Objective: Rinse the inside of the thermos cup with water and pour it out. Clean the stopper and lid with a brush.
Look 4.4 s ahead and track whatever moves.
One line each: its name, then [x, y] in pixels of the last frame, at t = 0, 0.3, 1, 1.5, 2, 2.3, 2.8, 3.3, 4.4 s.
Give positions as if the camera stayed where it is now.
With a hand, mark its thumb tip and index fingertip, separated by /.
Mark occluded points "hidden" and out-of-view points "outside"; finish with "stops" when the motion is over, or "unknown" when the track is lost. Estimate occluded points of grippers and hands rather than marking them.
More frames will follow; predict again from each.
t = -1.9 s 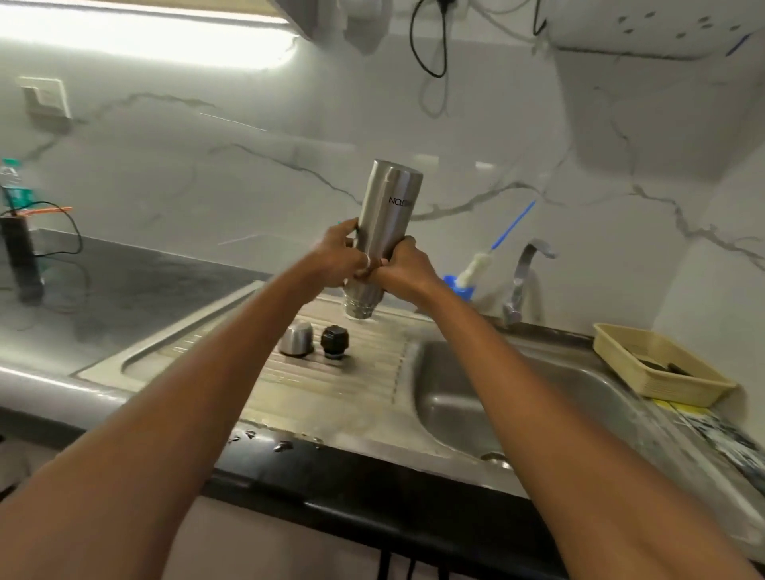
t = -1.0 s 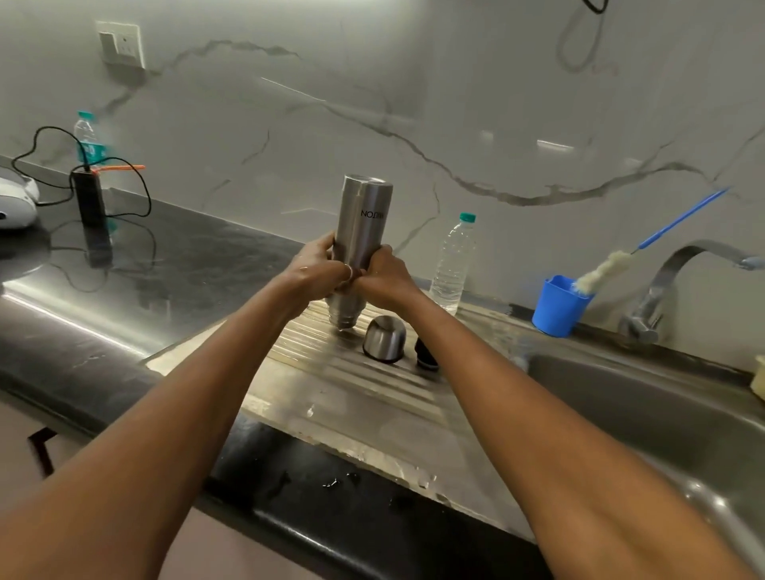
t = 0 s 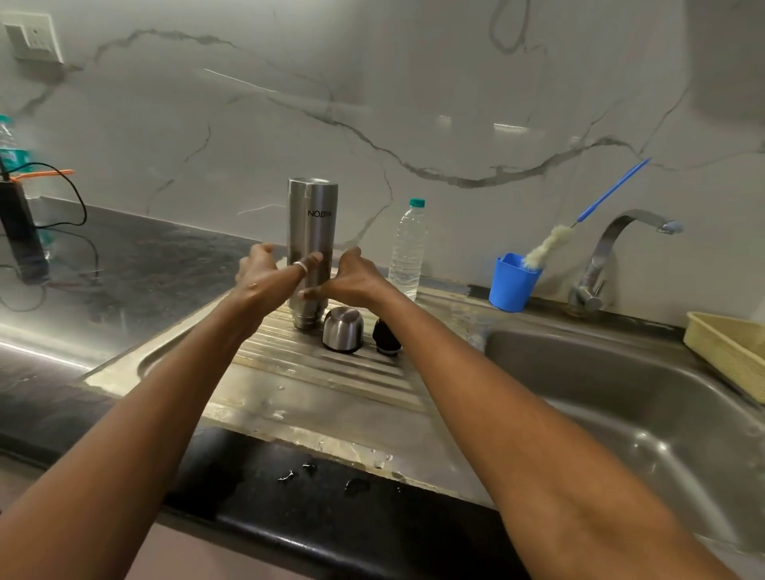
black thermos stopper: [386, 336] [386, 336] [386, 336] [386, 336] [391, 334] [451, 306] [540, 351] [546, 357] [538, 352]
blue and white bottle brush: [556, 238] [556, 238] [556, 238] [556, 238] [556, 238] [556, 238] [556, 238] [551, 237] [586, 204]
left hand: [318, 254]/[275, 250] [306, 300]/[308, 295] [332, 321]/[329, 296] [333, 317]/[330, 292] [380, 331]/[379, 297] [472, 335]/[454, 281] [565, 340]/[522, 323] [562, 343]/[548, 355] [554, 334]/[532, 339]
right hand: [305, 290]/[339, 264] [326, 311]/[355, 305] [340, 339]/[351, 322] [336, 334]/[350, 309] [387, 341]/[384, 317] [442, 306]/[451, 291] [556, 261]/[564, 268] [548, 229]/[552, 234] [584, 195]/[593, 200]

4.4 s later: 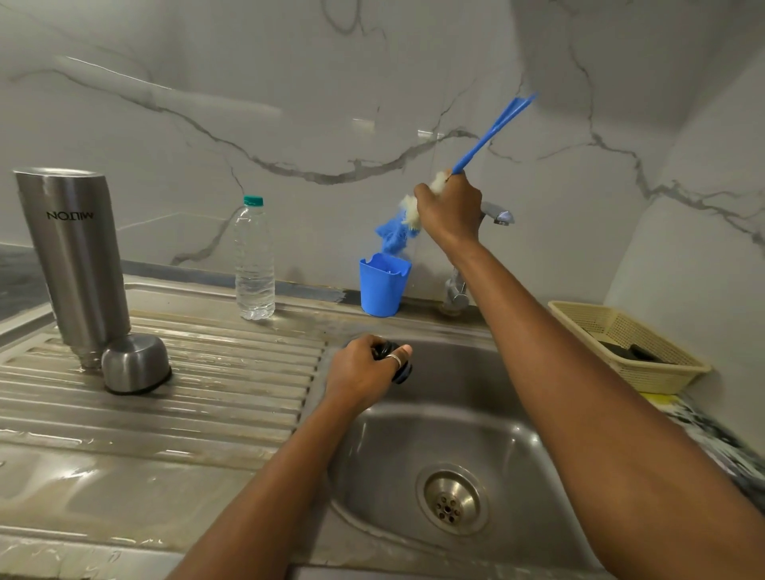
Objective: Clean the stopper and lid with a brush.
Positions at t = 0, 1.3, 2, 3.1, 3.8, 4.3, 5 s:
black thermos stopper: [393, 361] [378, 349] [374, 345] [367, 342] [360, 338] [361, 343] [373, 327]
blue and white bottle brush: [430, 196] [474, 336] [446, 383] [447, 360] [447, 368] [446, 368] [452, 364]
left hand: [405, 341]/[388, 348] [364, 323]/[380, 348] [355, 321]/[374, 339] [348, 326]/[368, 337] [347, 332]/[367, 335] [344, 324]/[365, 339] [370, 314]/[374, 316]
right hand: [424, 187]/[435, 192] [446, 346]/[483, 326] [449, 377]/[432, 385] [448, 366]/[446, 339] [451, 374]/[446, 350] [453, 376]/[449, 351] [454, 379]/[452, 347]

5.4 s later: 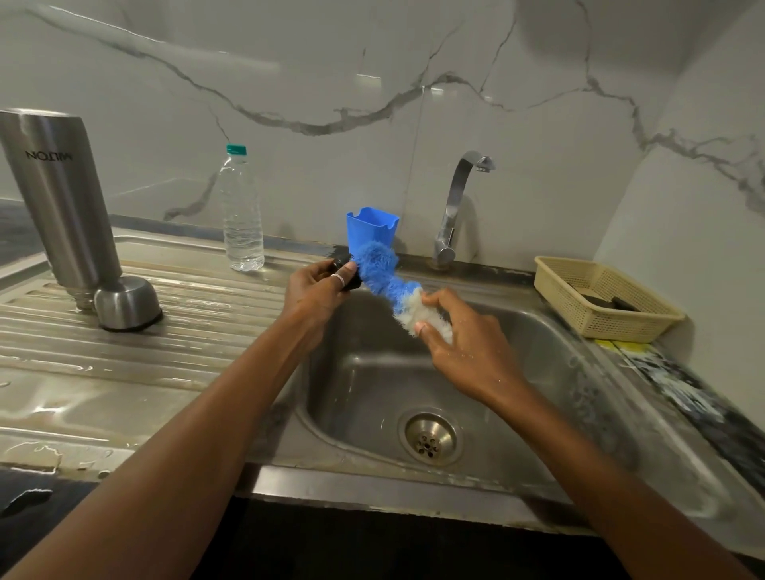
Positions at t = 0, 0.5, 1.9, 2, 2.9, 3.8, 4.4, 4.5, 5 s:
black thermos stopper: [345, 273] [373, 283] [370, 285] [352, 276] [370, 284] [346, 278] [361, 284] [348, 281] [369, 287]
blue and white bottle brush: [420, 312] [428, 299] [428, 304] [427, 310] [424, 297] [426, 310] [435, 306] [430, 318] [428, 306]
left hand: [355, 267]/[352, 265] [381, 283]/[378, 272] [381, 283]/[375, 275] [367, 276]/[357, 266] [380, 294]/[370, 270] [355, 274]/[345, 263] [368, 283]/[360, 275] [357, 282]/[349, 273] [375, 289]/[369, 276]
right hand: [420, 322]/[420, 299] [428, 308]/[427, 287] [429, 312]/[430, 291] [429, 318]/[429, 296] [423, 308]/[425, 286] [425, 317]/[427, 295] [434, 315]/[437, 293] [430, 324]/[431, 302] [429, 314]/[431, 294]

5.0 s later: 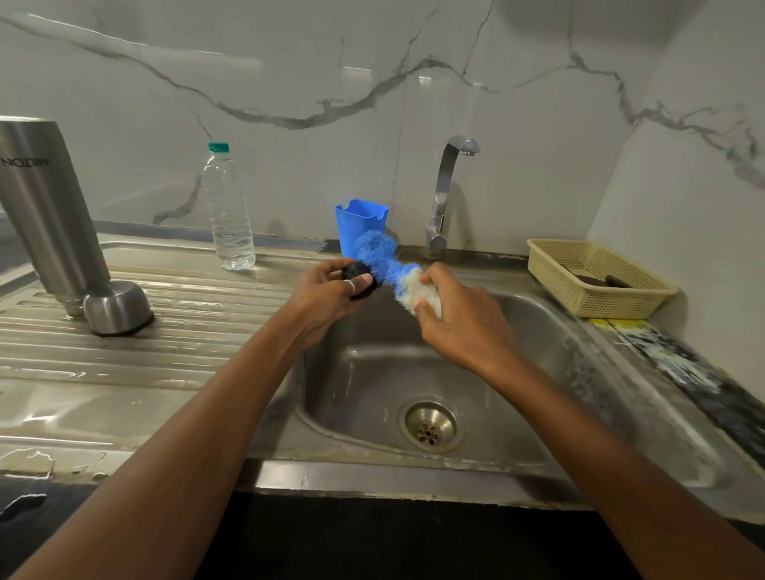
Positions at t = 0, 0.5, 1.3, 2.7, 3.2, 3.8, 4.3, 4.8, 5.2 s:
black thermos stopper: [360, 279] [340, 272] [356, 279] [373, 287] [359, 272] [345, 255] [348, 262] [347, 269] [347, 270]
blue and white bottle brush: [418, 293] [418, 302] [423, 293] [423, 292] [434, 286] [423, 287] [416, 279] [409, 287] [404, 283]
left hand: [366, 279]/[359, 267] [353, 268]/[342, 258] [364, 273]/[363, 269] [381, 292]/[379, 280] [370, 274]/[357, 256] [350, 250]/[336, 247] [342, 247]/[356, 248] [330, 237]/[360, 249] [320, 245]/[361, 257]
right hand: [420, 301]/[421, 281] [419, 309]/[421, 288] [423, 302]/[425, 281] [421, 301]/[424, 278] [437, 295]/[436, 276] [429, 294]/[427, 278] [417, 286]/[421, 270] [409, 295]/[413, 275] [407, 293]/[410, 274]

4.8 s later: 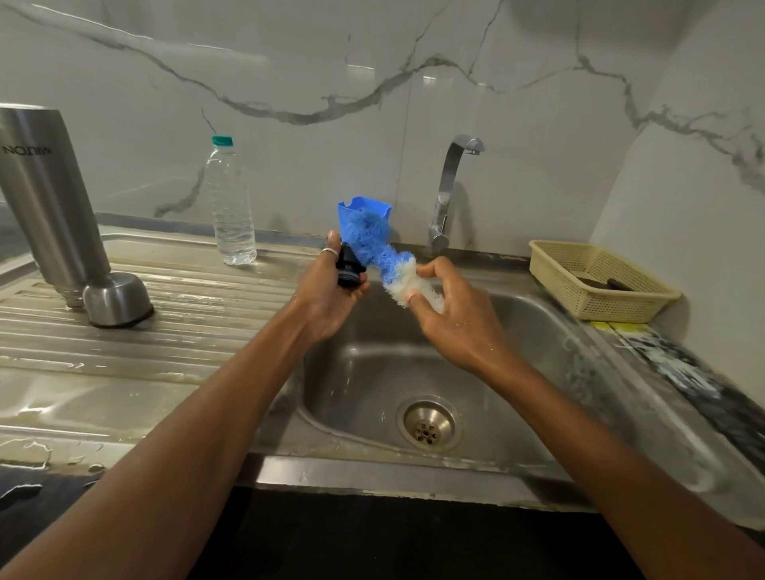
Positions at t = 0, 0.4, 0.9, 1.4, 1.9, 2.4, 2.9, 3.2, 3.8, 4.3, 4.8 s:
black thermos stopper: [349, 265] [349, 267] [345, 269] [346, 272] [345, 270] [342, 275] [344, 269] [340, 270] [320, 274] [339, 282] [326, 280]
blue and white bottle brush: [411, 285] [406, 281] [404, 288] [401, 289] [408, 294] [405, 295] [404, 289] [405, 292] [393, 296] [402, 292] [400, 298]
left hand: [332, 233]/[362, 246] [323, 241]/[364, 254] [327, 238]/[360, 248] [331, 234]/[365, 250] [321, 244]/[359, 261] [320, 238]/[357, 263] [323, 235]/[357, 257] [315, 239]/[349, 260] [294, 248]/[324, 268] [307, 256]/[345, 278] [298, 254]/[329, 274]
right hand: [411, 292]/[416, 273] [410, 290]/[413, 272] [404, 296]/[407, 277] [402, 299]/[404, 279] [408, 298]/[411, 281] [404, 302]/[405, 283] [402, 297]/[404, 277] [405, 300]/[407, 279] [392, 306]/[393, 284] [402, 303]/[402, 282] [400, 308]/[399, 286]

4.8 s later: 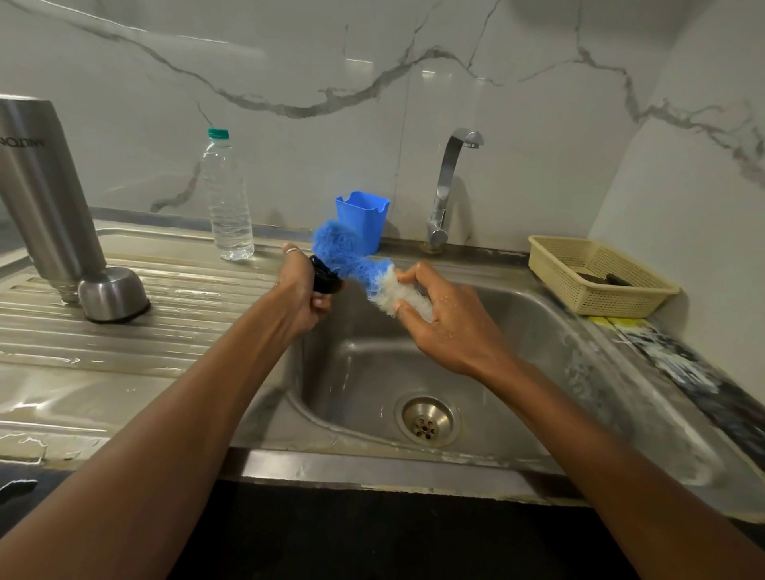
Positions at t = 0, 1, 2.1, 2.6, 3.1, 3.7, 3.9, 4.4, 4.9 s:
black thermos stopper: [324, 275] [322, 267] [334, 252] [345, 266] [349, 264] [352, 274] [353, 272] [346, 270] [355, 279]
blue and white bottle brush: [398, 293] [402, 292] [421, 280] [425, 282] [419, 284] [425, 287] [423, 286] [432, 291] [424, 288]
left hand: [295, 248]/[326, 269] [290, 239]/[330, 255] [361, 269]/[335, 241] [359, 284]/[350, 255] [366, 283]/[358, 263] [368, 297]/[359, 268] [369, 292]/[359, 270] [360, 292]/[351, 264] [369, 303]/[358, 280]
right hand: [398, 303]/[397, 280] [400, 300]/[401, 277] [419, 290]/[421, 266] [421, 291]/[422, 271] [416, 295]/[418, 277] [424, 294]/[424, 276] [422, 295]/[422, 277] [429, 297]/[430, 279] [424, 294]/[423, 273]

